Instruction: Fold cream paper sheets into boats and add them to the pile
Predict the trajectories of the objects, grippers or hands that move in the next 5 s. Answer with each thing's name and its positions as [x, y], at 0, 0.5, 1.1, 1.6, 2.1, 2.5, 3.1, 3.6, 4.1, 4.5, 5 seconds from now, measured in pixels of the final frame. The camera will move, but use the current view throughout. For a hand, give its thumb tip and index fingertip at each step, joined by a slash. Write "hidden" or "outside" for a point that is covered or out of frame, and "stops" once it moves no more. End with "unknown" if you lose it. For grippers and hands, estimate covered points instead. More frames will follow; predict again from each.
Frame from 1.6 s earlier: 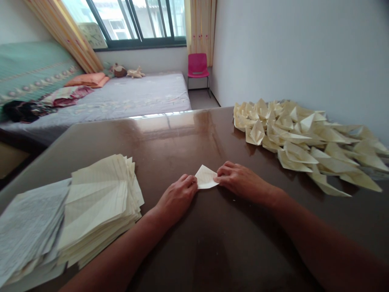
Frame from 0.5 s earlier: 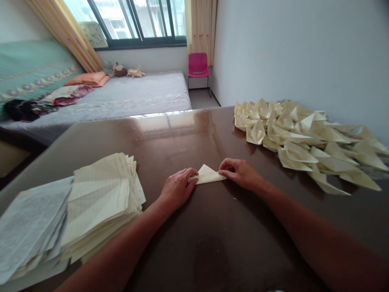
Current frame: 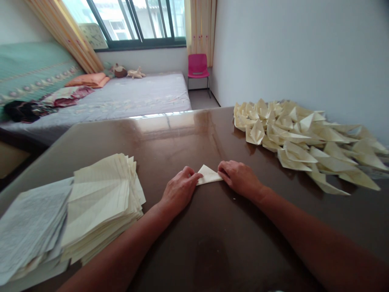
left hand: [197, 182]/[203, 177] [198, 186]/[212, 178] [200, 188]/[213, 181] [192, 179]/[203, 174] [200, 188]/[208, 181] [207, 190]/[218, 183] [208, 192]/[215, 184] [205, 189]/[213, 183] [203, 188]/[208, 180] [202, 188]/[206, 181] [202, 186]/[202, 184]
right hand: [219, 172]/[222, 173] [220, 172]/[222, 173] [218, 186]/[214, 184] [226, 185]/[225, 185] [226, 182]/[224, 183] [224, 176]/[222, 174] [223, 173]/[221, 172] [228, 170]/[221, 168] [220, 184]/[215, 178] stops

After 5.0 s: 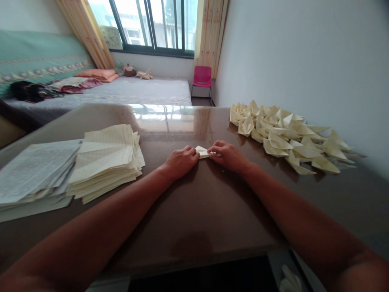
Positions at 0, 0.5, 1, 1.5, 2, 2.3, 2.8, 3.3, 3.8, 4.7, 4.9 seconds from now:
folded cream paper: [202, 152] [203, 152] [201, 157] [202, 157] [203, 154] [203, 155] [203, 150] [206, 147] [208, 151] [209, 161] [209, 161]
left hand: [195, 159]/[195, 158] [200, 160]/[196, 161] [199, 153]/[201, 152] [201, 153]/[202, 153] [202, 151]/[202, 152] [203, 153]/[201, 154] [197, 151]/[197, 139] [195, 148]/[194, 149] [204, 155]/[203, 152] [204, 157]/[205, 158] [204, 156]/[203, 155]
right hand: [211, 156]/[208, 154] [213, 151]/[212, 151] [209, 155]/[207, 153] [206, 156]/[206, 156] [205, 154]/[205, 154] [206, 155]/[205, 156] [214, 154]/[214, 155] [217, 153]/[217, 155] [211, 153]/[213, 131] [208, 156]/[207, 147] [208, 156]/[207, 149]

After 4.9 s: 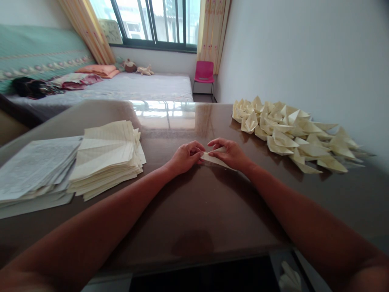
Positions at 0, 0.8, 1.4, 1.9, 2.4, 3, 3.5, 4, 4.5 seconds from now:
left hand: [206, 154]/[205, 153] [207, 153]/[206, 154] [206, 155]/[204, 159] [200, 150]/[196, 156] [208, 154]/[207, 148] [208, 156]/[209, 149] [203, 152]/[207, 150] [202, 156]/[205, 145] [196, 161]/[200, 157]
right hand: [210, 153]/[209, 146] [211, 150]/[211, 148] [208, 154]/[209, 155] [207, 160]/[202, 144] [208, 162]/[202, 146] [210, 163]/[201, 147] [207, 156]/[199, 142] [209, 153]/[203, 149] [215, 160]/[209, 157]

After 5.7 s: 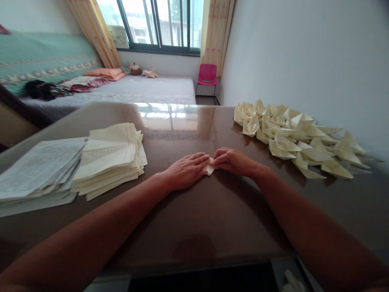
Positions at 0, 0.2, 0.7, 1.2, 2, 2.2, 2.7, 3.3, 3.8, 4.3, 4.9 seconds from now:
folded cream paper: [210, 166] [208, 166] [208, 164] [207, 163] [206, 163] [206, 164] [206, 164] [208, 163] [207, 163] [208, 167] [206, 155]
left hand: [207, 171]/[212, 161] [207, 172]/[211, 158] [205, 172]/[206, 170] [201, 168]/[200, 170] [198, 158]/[198, 156] [199, 158]/[199, 155] [201, 164]/[204, 162] [199, 168]/[206, 162] [199, 167]/[207, 164] [203, 164]/[208, 153] [205, 159]/[204, 153]
right hand: [215, 167]/[211, 169] [212, 166]/[212, 168] [207, 167]/[205, 160] [214, 174]/[209, 166] [209, 158]/[210, 157] [209, 158]/[210, 157] [210, 158]/[205, 158] [220, 168]/[211, 162] [213, 160]/[213, 160] [212, 163]/[211, 161] [213, 156]/[210, 155]

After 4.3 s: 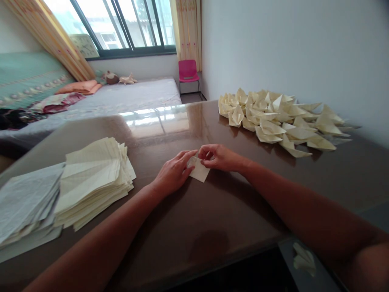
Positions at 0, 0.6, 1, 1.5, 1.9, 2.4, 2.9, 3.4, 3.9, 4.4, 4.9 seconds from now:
folded cream paper: [199, 168] [194, 157] [199, 162] [199, 159] stops
left hand: [192, 166]/[197, 154] [193, 161]/[192, 154] [192, 168]/[195, 168] [192, 159]/[193, 157] [194, 158]/[195, 155] [193, 169]/[200, 161] [192, 171]/[196, 164] [190, 170]/[192, 166] [189, 170]/[193, 166] [190, 164]/[194, 159] [192, 158]/[193, 150]
right hand: [201, 163]/[200, 161] [201, 156]/[199, 156] [209, 167]/[204, 164] [204, 159]/[206, 160] [205, 158]/[205, 156] [204, 159]/[201, 158] [214, 166]/[211, 166] [212, 166]/[213, 168] [202, 161]/[202, 157] [201, 160]/[196, 150] [199, 163]/[194, 154]

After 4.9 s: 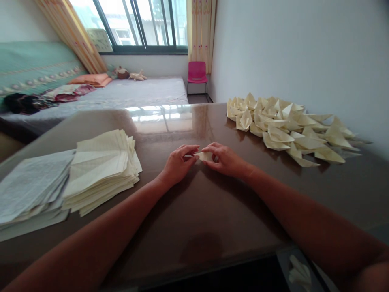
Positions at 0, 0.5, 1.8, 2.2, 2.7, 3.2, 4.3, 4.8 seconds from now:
folded cream paper: [205, 157] [201, 156] [204, 163] [202, 165] [203, 166] [203, 167] [205, 160] [206, 160]
left hand: [199, 157]/[200, 149] [201, 157]/[203, 148] [202, 163]/[204, 144] [197, 164]/[199, 156] [198, 168]/[202, 170] [205, 168]/[203, 166] [203, 164]/[204, 157] [205, 161]/[200, 164]
right hand: [205, 162]/[201, 153] [202, 160]/[197, 150] [204, 160]/[197, 155] [206, 162]/[204, 159] [212, 166]/[208, 167] [204, 168]/[206, 164] [206, 168]/[209, 168] [203, 166]/[213, 167]

